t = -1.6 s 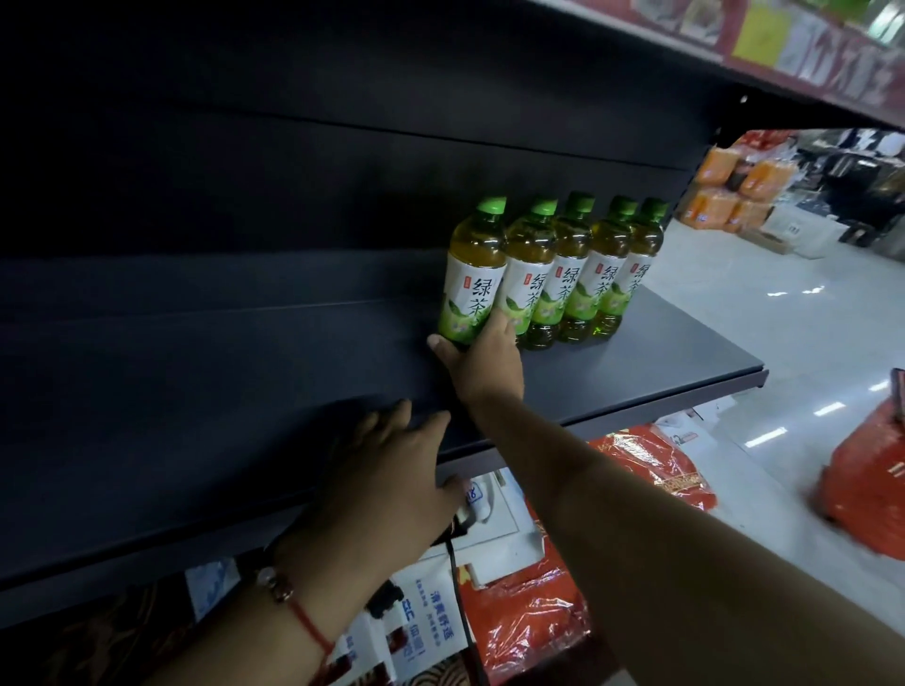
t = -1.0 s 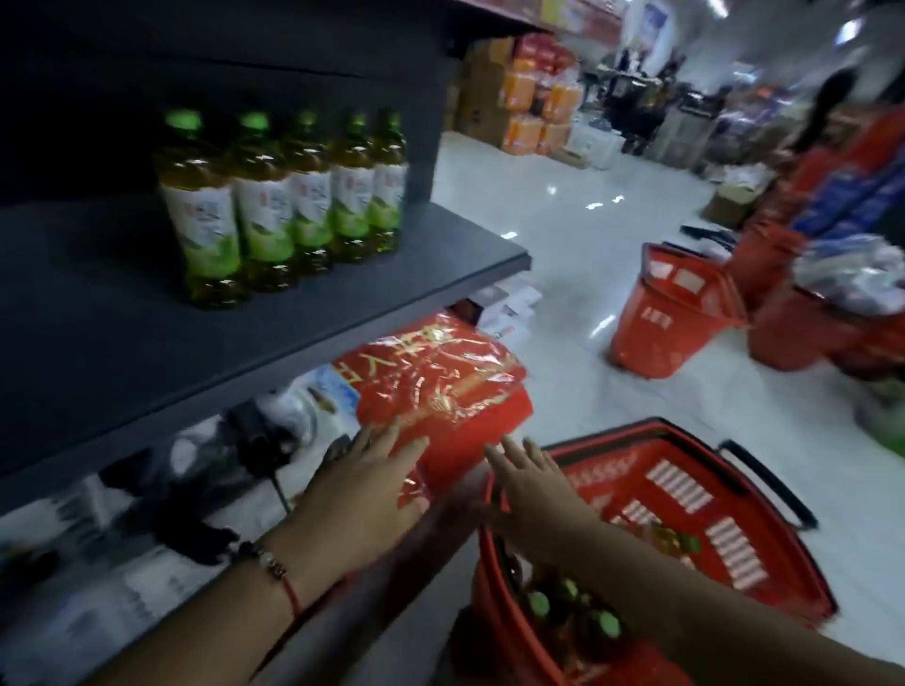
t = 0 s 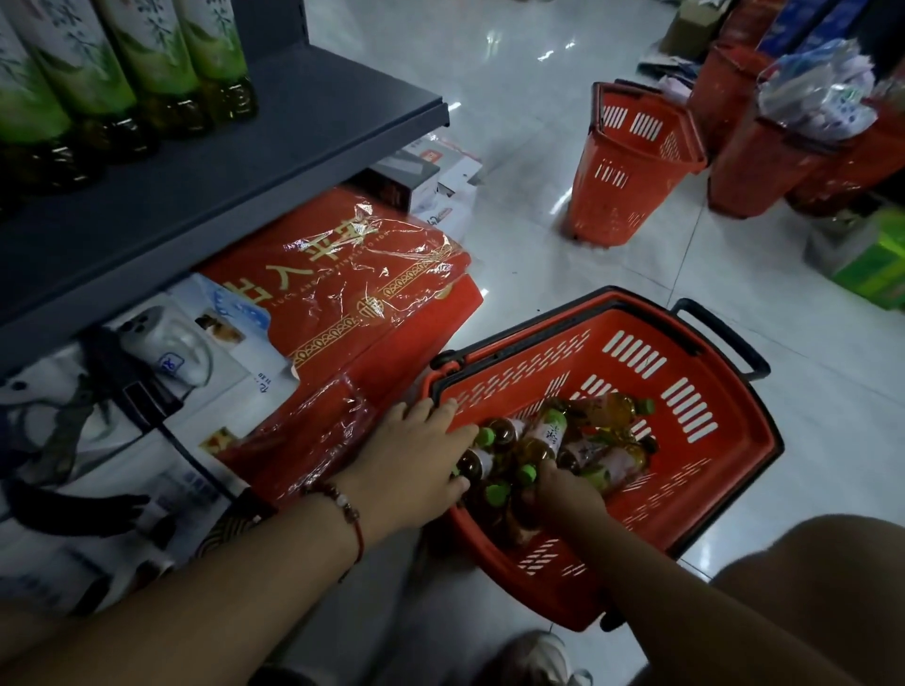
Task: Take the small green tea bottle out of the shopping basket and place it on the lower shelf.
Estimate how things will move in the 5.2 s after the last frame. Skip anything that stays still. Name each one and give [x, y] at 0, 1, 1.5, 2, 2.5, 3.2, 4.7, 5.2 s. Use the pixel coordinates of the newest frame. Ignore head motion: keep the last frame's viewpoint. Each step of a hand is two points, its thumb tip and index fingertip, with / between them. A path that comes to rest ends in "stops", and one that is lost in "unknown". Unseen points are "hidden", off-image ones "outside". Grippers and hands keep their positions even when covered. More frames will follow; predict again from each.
small green tea bottle: [525, 506] [403, 379] [335, 460] [54, 486] outside outside outside outside
small green tea bottle: [493, 509] [517, 494] [489, 418] [246, 435] [117, 355] outside outside outside
left hand: [473, 471]/[481, 411] [452, 414]/[425, 375] [402, 429]/[404, 403] [155, 375]/[192, 388] outside outside outside outside
right hand: [525, 490]/[539, 472] [468, 499]/[484, 481] [481, 366]/[500, 360] [177, 151]/[202, 195] [34, 428]/[92, 392] outside [11, 435]/outside outside/[18, 153]

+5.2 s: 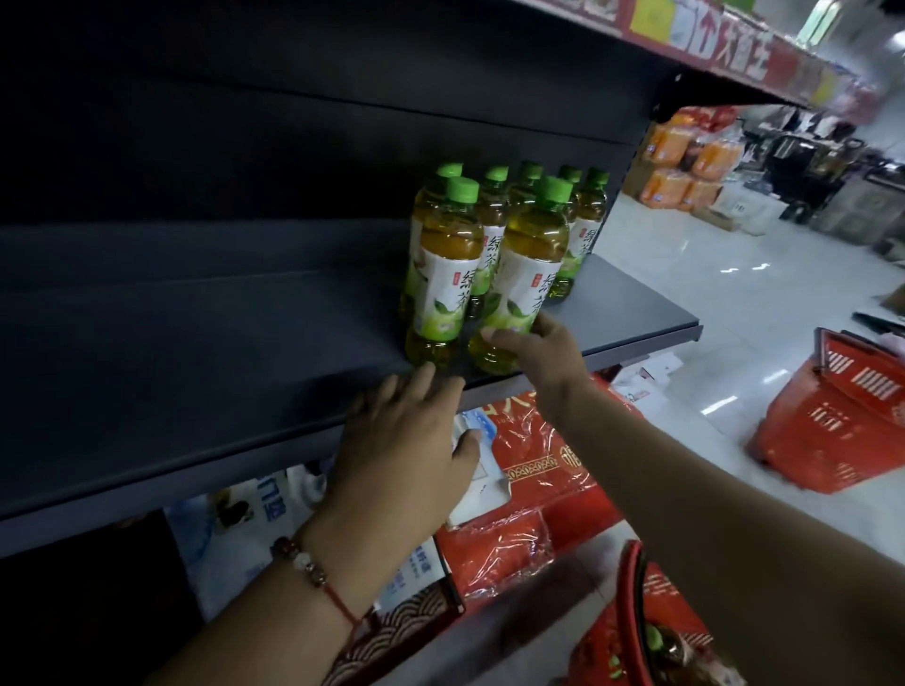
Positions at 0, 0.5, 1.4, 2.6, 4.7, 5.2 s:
small green tea bottle: [522, 277] [502, 268] [508, 261] stops
small green tea bottle: hidden hidden hidden outside [816, 632] [726, 517]
small green tea bottle: hidden hidden hidden hidden outside [805, 566]
left hand: [479, 416]/[462, 361] [481, 420]/[466, 363] [715, 645]/[709, 579] [732, 681]/[734, 637] outside/[846, 651] [768, 532]/[777, 538]
right hand: [483, 334]/[497, 312] [471, 319]/[491, 299] outside/[732, 640] [725, 677]/[725, 634] outside [775, 506]/[759, 500]

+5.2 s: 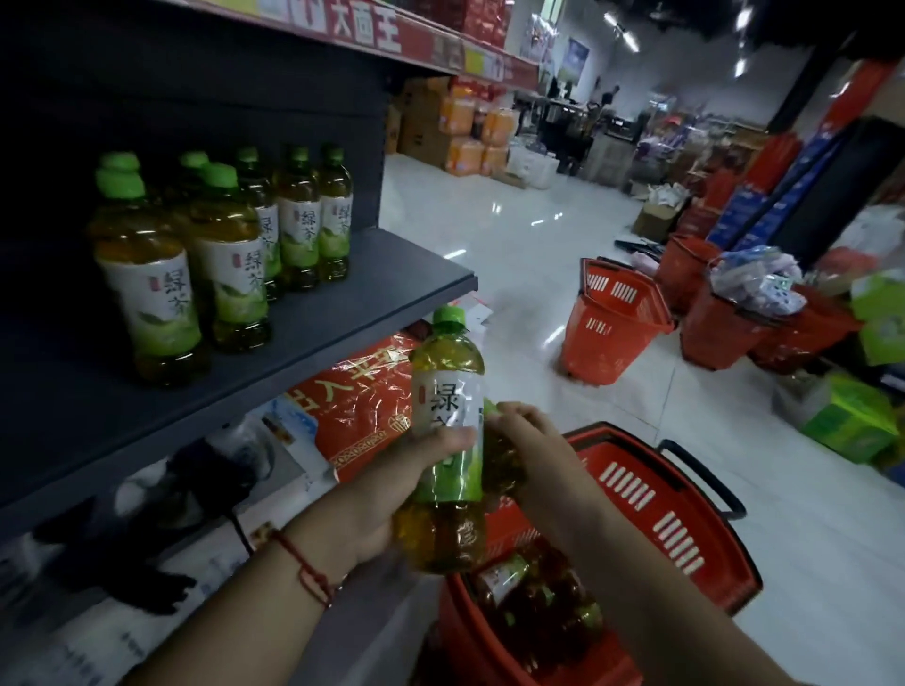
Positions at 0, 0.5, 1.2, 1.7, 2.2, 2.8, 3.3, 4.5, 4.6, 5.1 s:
small green tea bottle: [445, 438] [311, 407] [194, 370] [165, 355] [204, 340] [304, 349] [340, 261] [342, 234] [342, 234] hidden
small green tea bottle: [496, 455] [409, 434] [358, 335] [298, 254] [287, 239] [287, 243] [287, 243] [287, 243] [287, 243] hidden
left hand: [475, 438]/[481, 441] [368, 389]/[361, 395] [277, 353]/[253, 337] [207, 338]/[218, 332] [214, 342]/[208, 340] [348, 362]/[323, 332] [326, 363]/[310, 312] [472, 446]/[470, 385] [523, 483]/[521, 423] [572, 527]/[575, 478]
right hand: [485, 415]/[483, 413] [416, 483]/[385, 445] [315, 364]/[342, 343] [270, 293]/[297, 268] [269, 282]/[289, 265] [310, 425]/[315, 382] [335, 323]/[348, 291] [502, 495]/[511, 436] [547, 549]/[555, 489] [580, 599]/[577, 554]

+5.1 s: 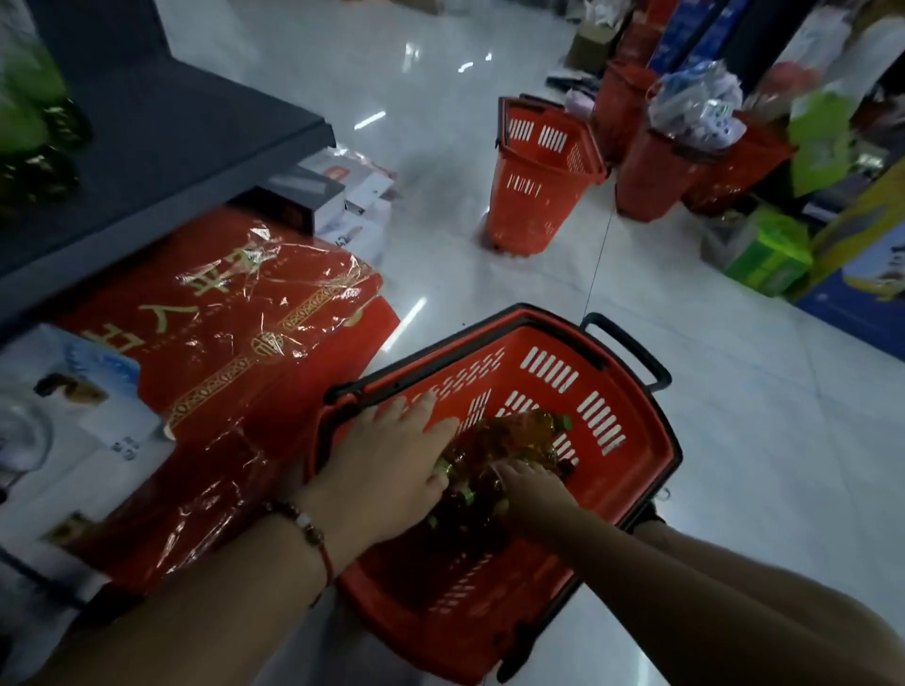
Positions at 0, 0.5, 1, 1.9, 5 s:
small green tea bottle: hidden [458, 463] [497, 391] [469, 347] outside
small green tea bottle: [520, 431] [520, 431] [518, 423] [514, 410] [16, 12]
left hand: [458, 465]/[465, 398] [461, 462]/[469, 414] [496, 465]/[482, 372] [485, 409]/[464, 376] outside
right hand: [494, 509]/[493, 460] [447, 497]/[442, 473] [542, 364]/[539, 356] [508, 399]/[509, 405] outside

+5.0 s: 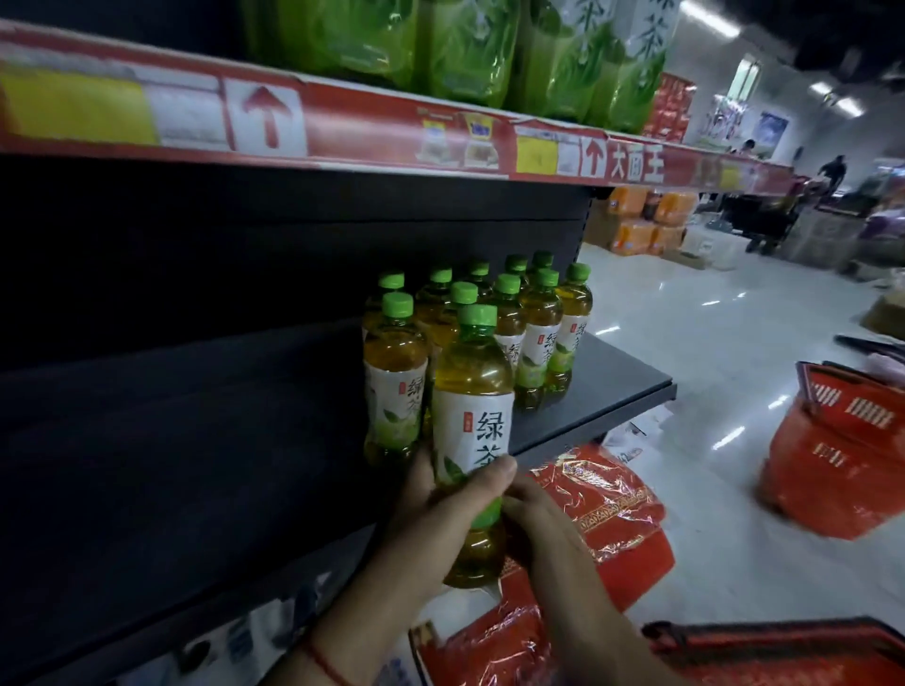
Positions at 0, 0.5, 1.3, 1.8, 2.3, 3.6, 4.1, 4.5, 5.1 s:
small green tea bottle: [472, 441] [292, 440] [327, 373] [321, 360] stops
left hand: [493, 468]/[470, 439] [336, 483]/[318, 450] [343, 425]/[312, 386] [328, 409]/[303, 373] [463, 581]/[450, 498] outside outside outside outside
right hand: [494, 529]/[466, 503] [302, 557]/[302, 480] [323, 445]/[337, 406] [313, 441]/[347, 390] [485, 617]/[473, 530] outside outside outside outside

